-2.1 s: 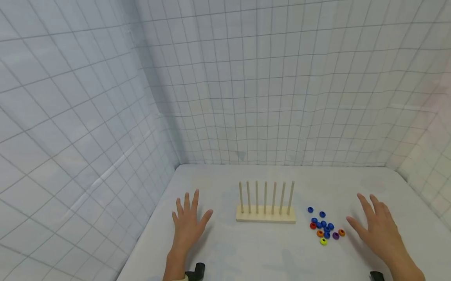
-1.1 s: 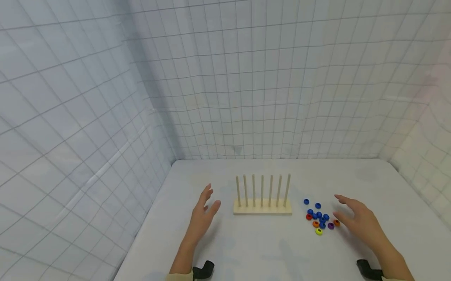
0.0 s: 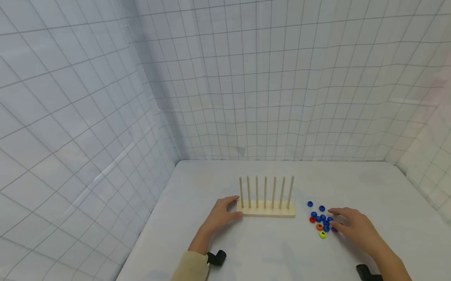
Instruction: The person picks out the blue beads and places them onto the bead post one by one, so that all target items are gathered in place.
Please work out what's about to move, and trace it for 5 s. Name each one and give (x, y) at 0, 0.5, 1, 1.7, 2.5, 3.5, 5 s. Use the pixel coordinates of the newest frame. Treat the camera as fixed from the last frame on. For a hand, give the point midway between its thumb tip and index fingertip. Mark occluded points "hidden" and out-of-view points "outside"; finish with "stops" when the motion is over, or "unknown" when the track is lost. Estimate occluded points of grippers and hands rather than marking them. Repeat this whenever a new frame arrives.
blue bead: (330, 219) (330, 219) (330, 219) (328, 218) (330, 213) (323, 201) (305, 181)
right hand: (321, 217) (320, 219) (322, 219) (320, 220) (322, 216) (315, 203) (297, 181)

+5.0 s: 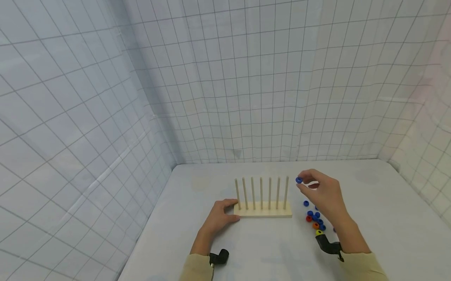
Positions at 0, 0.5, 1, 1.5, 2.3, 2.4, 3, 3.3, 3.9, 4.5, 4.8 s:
blue bead: (299, 180) (293, 176) (289, 176) (287, 177) (287, 177) (287, 178) (287, 180) (286, 182) (286, 186) (286, 190) (286, 192)
right hand: (291, 181) (285, 177) (281, 177) (279, 177) (279, 178) (278, 179) (279, 181) (278, 182) (278, 186) (278, 190) (277, 192)

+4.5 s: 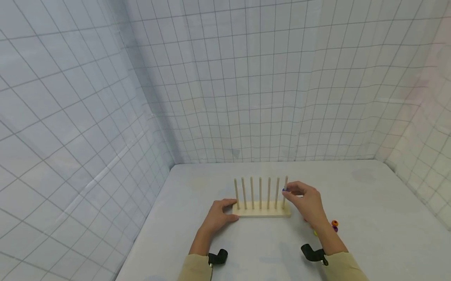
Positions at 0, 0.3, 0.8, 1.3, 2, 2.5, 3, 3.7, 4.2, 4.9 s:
blue bead: (285, 190) (284, 192) (285, 196) (284, 198) (283, 202) (283, 204) stops
right hand: (276, 190) (276, 192) (277, 195) (277, 198) (277, 201) (276, 203) (276, 206) (279, 201) (294, 195) (306, 202)

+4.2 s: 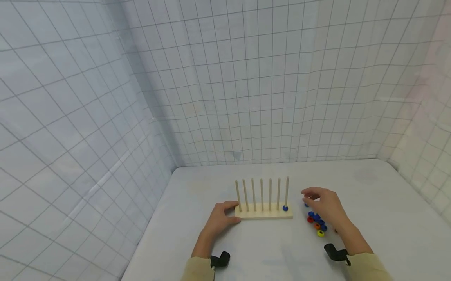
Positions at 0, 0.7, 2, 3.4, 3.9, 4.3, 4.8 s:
blue bead: (319, 208) (319, 208) (318, 206) (320, 198) (319, 192) (316, 188) (310, 185)
right hand: (296, 196) (308, 202) (309, 208) (310, 200) (308, 194) (305, 189) (300, 186)

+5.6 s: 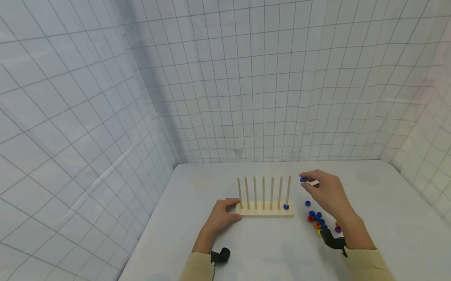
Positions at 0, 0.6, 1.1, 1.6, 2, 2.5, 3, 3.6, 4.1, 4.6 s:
blue bead: (303, 180) (298, 178) (295, 178) (293, 176) (292, 176) (291, 176) (291, 177) (290, 178) (290, 180) (290, 182)
right hand: (293, 180) (289, 178) (285, 178) (284, 177) (282, 176) (282, 176) (282, 177) (281, 179) (281, 181) (282, 183)

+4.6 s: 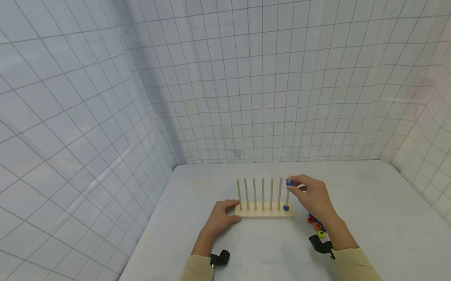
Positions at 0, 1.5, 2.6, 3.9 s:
blue bead: (289, 183) (289, 193) (287, 202) (287, 206)
right hand: (281, 184) (280, 195) (279, 202) (282, 202)

